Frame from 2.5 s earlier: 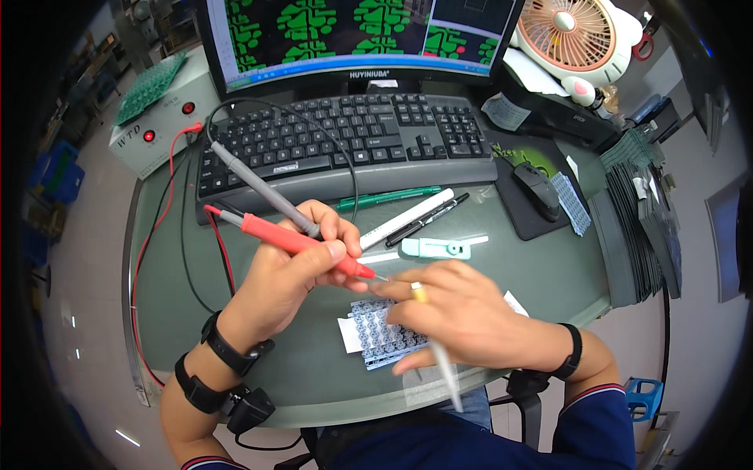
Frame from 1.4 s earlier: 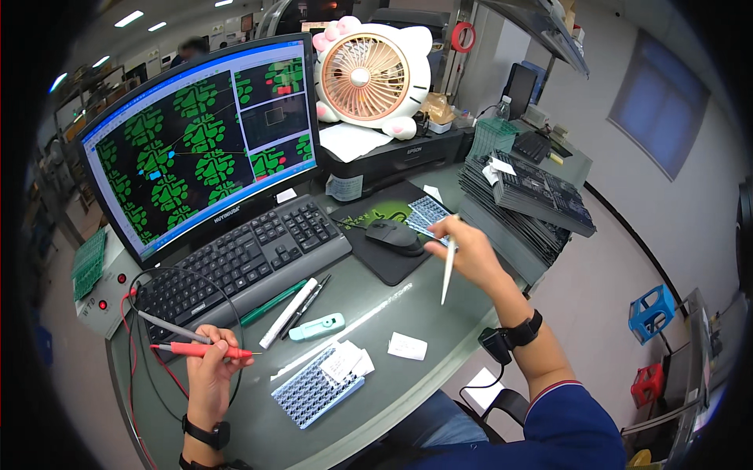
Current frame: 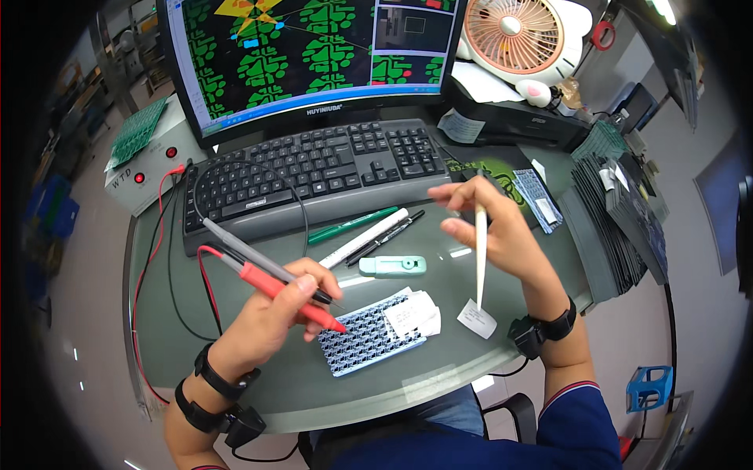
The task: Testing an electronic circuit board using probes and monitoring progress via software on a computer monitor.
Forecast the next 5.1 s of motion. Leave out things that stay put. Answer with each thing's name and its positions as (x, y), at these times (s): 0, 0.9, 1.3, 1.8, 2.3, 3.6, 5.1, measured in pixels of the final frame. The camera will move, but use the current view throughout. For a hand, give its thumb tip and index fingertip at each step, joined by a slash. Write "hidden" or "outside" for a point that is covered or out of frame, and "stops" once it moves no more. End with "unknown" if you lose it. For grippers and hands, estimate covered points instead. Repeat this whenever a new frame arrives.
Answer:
red test probe: (282, 294) (333, 313) (335, 311) (336, 312) (335, 308) (336, 313) (217, 243)
gray test probe: (261, 261) (317, 289) (316, 285) (317, 285) (317, 282) (320, 289) (196, 225)
white-handled craft knife: (481, 253) (519, 235) (440, 171) (440, 169) (447, 194) (460, 209) (457, 332)
white perforated circuit board: (372, 333) (372, 333) (372, 333) (372, 333) (372, 333) (372, 333) (376, 308)
left hand: (312, 275)/(333, 296) (373, 321)/(369, 311) (371, 321)/(370, 310) (372, 322)/(371, 311) (372, 319)/(371, 308) (375, 322)/(371, 312) (223, 215)/(251, 229)
right hand: (445, 228)/(457, 207) (474, 185)/(460, 186) (413, 142)/(414, 144) (419, 141)/(426, 142) (417, 166)/(422, 162) (453, 175)/(452, 164) (393, 357)/(398, 304)

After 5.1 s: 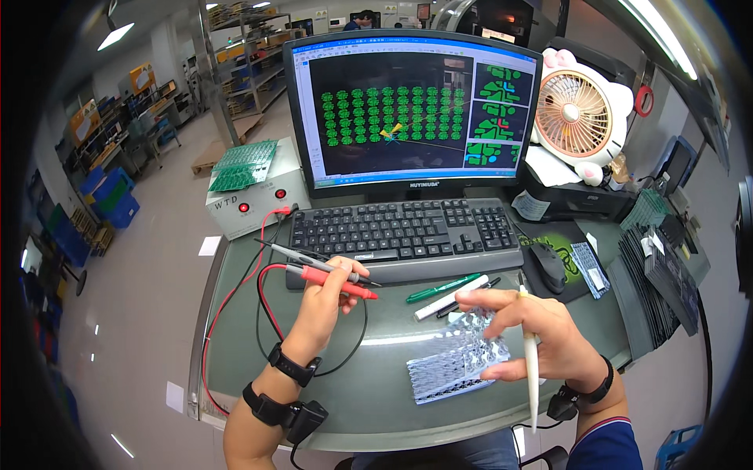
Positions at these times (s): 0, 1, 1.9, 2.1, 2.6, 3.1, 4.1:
red test probe: (333, 282) (398, 359) (407, 355) (408, 361) (415, 360) (406, 358) (407, 352)
gray test probe: (315, 263) (395, 326) (399, 323) (404, 330) (415, 316) (508, 347) (511, 351)
white-handled craft knife: (531, 358) (510, 371) (509, 371) (524, 375) (469, 370) (539, 359) (525, 373)
white perforated circuit board: (467, 347) (455, 370) (453, 368) (458, 369) (452, 369) stops
left hand: (344, 260)/(363, 276) (433, 376)/(429, 361) (443, 366)/(437, 353) (440, 374)/(438, 359) (442, 373)/(446, 362) (440, 367)/(433, 352) (441, 360)/(429, 347)
right hand: (482, 378)/(493, 337) (486, 386)/(490, 364) (487, 383)/(489, 361) (493, 369)/(495, 349) (432, 349)/(431, 331) (486, 358)/(496, 353) (480, 367)/(493, 360)

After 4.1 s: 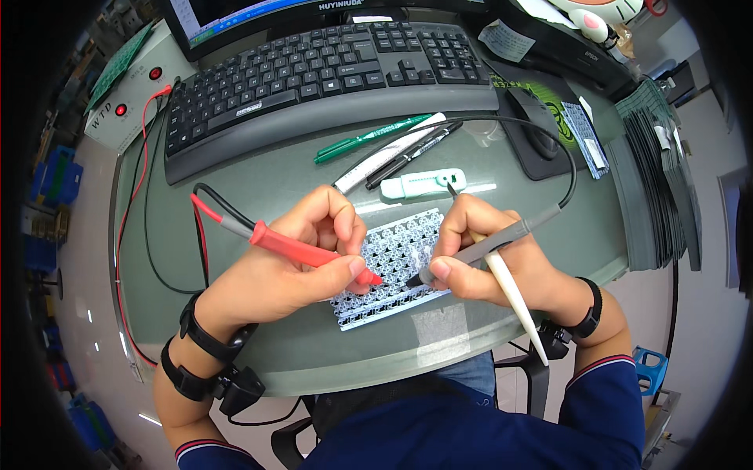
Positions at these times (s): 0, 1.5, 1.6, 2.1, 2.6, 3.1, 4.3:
red test probe: (306, 254) (308, 250) (306, 248) (324, 271) (305, 255) (311, 263) (317, 257)
gray test probe: (485, 247) (483, 244) (482, 241) (480, 263) (481, 250) (487, 256) (493, 249)
white-handled craft knife: (508, 288) (508, 287) (507, 285) (501, 307) (503, 302) (507, 306) (514, 302)
left hand: (364, 264)/(343, 240) (363, 263)/(340, 238) (363, 261)/(339, 237) (369, 281)/(349, 258) (362, 269)/(342, 241) (365, 274)/(342, 247) (375, 272)/(345, 244)
right hand: (434, 272)/(455, 259) (431, 268)/(455, 254) (430, 267)/(455, 253) (431, 286)/(444, 274) (427, 272)/(442, 262) (431, 281)/(448, 269) (439, 268)/(453, 263)

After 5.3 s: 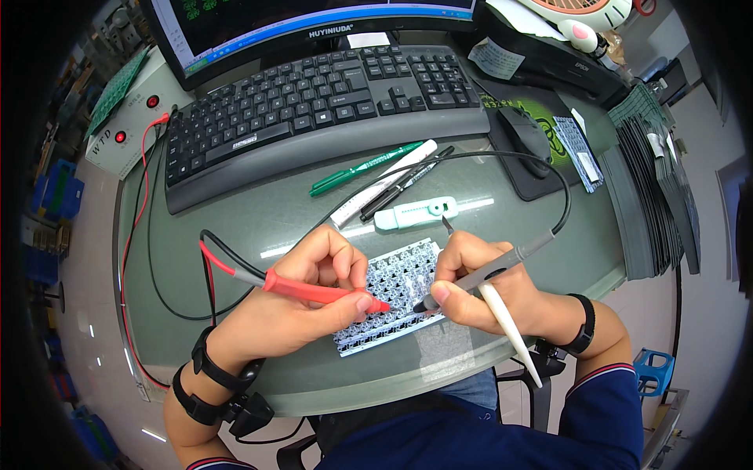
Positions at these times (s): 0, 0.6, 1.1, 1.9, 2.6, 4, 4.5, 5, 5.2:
red test probe: (318, 293) (318, 293) (302, 283) (306, 286) (306, 284) (310, 288) (311, 290) (308, 291) (309, 295)
gray test probe: (485, 273) (484, 276) (486, 275) (484, 282) (481, 284) (296, 264) (298, 267) (295, 271) (297, 274)
white-handled craft knife: (506, 324) (503, 327) (504, 325) (502, 330) (497, 332) (543, 224) (496, 253) (518, 241) (509, 331)
black marker pen: (407, 183) (407, 183) (407, 183) (407, 183) (407, 183) (433, 211) (420, 207) (451, 190) (475, 289)
black marker cap: (373, 208) (373, 208) (373, 208) (373, 208) (373, 208) (382, 237) (379, 251) (375, 255) (382, 255)
left hand: (371, 301)/(338, 277) (371, 301)/(338, 277) (354, 293)/(330, 267) (361, 298)/(332, 269) (360, 296)/(331, 267) (367, 299)/(373, 307) (365, 304)/(371, 310) stops
right hand: (429, 296)/(448, 284) (427, 298)/(448, 286) (430, 296)/(450, 288) (428, 306)/(445, 295) (423, 311)/(443, 296) (477, 202)/(478, 183) (407, 223)/(407, 201) (437, 214)/(445, 203) (438, 303)/(452, 284)

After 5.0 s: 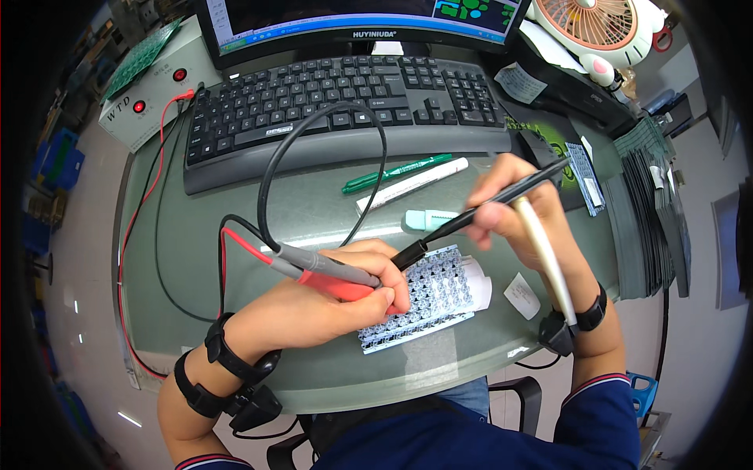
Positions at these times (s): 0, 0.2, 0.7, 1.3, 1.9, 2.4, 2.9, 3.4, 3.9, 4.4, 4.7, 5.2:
red test probe: (341, 287) (341, 291) (331, 286) (330, 283) (240, 199) (310, 279) (307, 405) (297, 260) (270, 241) (277, 284) (303, 287) (258, 226)
gray test probe: (329, 266) (331, 269) (317, 260) (316, 256) (226, 166) (283, 219) (328, 430) (317, 194) (277, 175) (283, 219) (322, 241) (242, 150)
white-handled craft knife: (545, 253) (530, 333) (501, 345) (507, 345) (428, 326) (574, 305) (649, 297) (574, 297) (580, 308) (576, 314) (524, 330) (495, 309)
black marker pen: (494, 202) (504, 293) (492, 303) (497, 304) (403, 288) (552, 264) (611, 228) (547, 222) (555, 223) (517, 225) (474, 247) (462, 170)
black marker cap: (408, 256) (415, 257) (405, 256) (405, 253) (289, 133) (307, 215) (338, 316) (370, 224) (350, 218) (378, 281) (394, 291) (484, 187)
white perforated circuit board: (421, 294) (421, 294) (421, 294) (421, 294) (387, 305) (442, 245) (435, 320) (434, 276) (437, 326) (437, 326) (437, 326) (406, 300)
left hand: (395, 303)/(398, 313) (398, 303)/(402, 312) (386, 303)/(391, 313) (387, 300)/(391, 313) (259, 163)/(305, 172) (379, 283)/(392, 247) (356, 319)/(374, 329) (378, 275)/(353, 266) (301, 200)/(310, 257) (326, 284)/(313, 339) (371, 289)/(332, 341) (276, 165)/(282, 232)
right hand: (478, 222)/(481, 213) (468, 305)/(480, 288) (443, 318)/(459, 305) (446, 320)/(462, 304) (401, 342)/(391, 285) (566, 292)/(482, 170) (637, 245)/(554, 222) (522, 223)/(496, 208) (528, 224)/(527, 187) (509, 233)/(496, 223) (438, 276)/(436, 266) (453, 306)/(461, 259)

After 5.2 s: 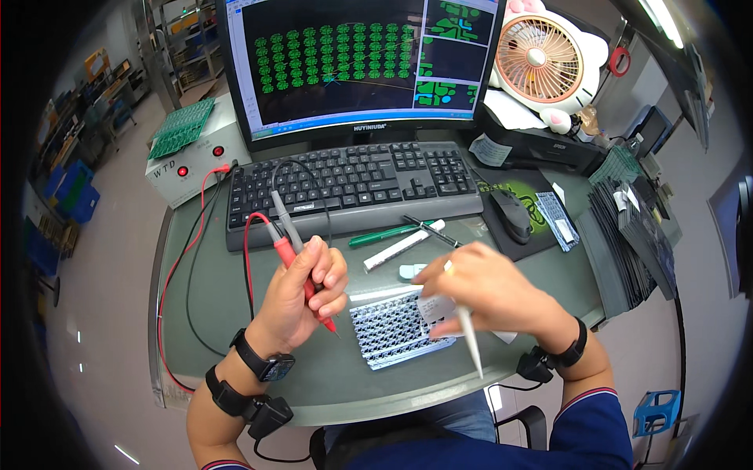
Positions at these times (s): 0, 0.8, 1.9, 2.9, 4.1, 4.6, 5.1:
red test probe: (298, 273) (293, 274) (336, 311) (355, 319) (344, 336) (349, 337) (350, 338)
gray test probe: (287, 223) (286, 229) (323, 282) (342, 290) (355, 311) (362, 312) (364, 313)
white-handled craft knife: (468, 329) (509, 265) (466, 349) (446, 249) (466, 359) stops
white paint marker: (404, 244) (404, 244) (404, 244) (409, 225) (461, 336) stops
white perforated circuit board: (400, 325) (409, 281) (406, 333) (410, 327) stops
left hand: (309, 234)/(314, 277) (305, 237)/(333, 252) (380, 323)/(383, 316) (392, 325)/(395, 330) (373, 334)/(368, 373) (378, 338)/(374, 374) (378, 339)/(373, 372)
right hand: (437, 330)/(438, 294) (448, 261)/(435, 283) (436, 354)/(430, 332) (425, 231)/(413, 216) (418, 354)/(433, 342) stops

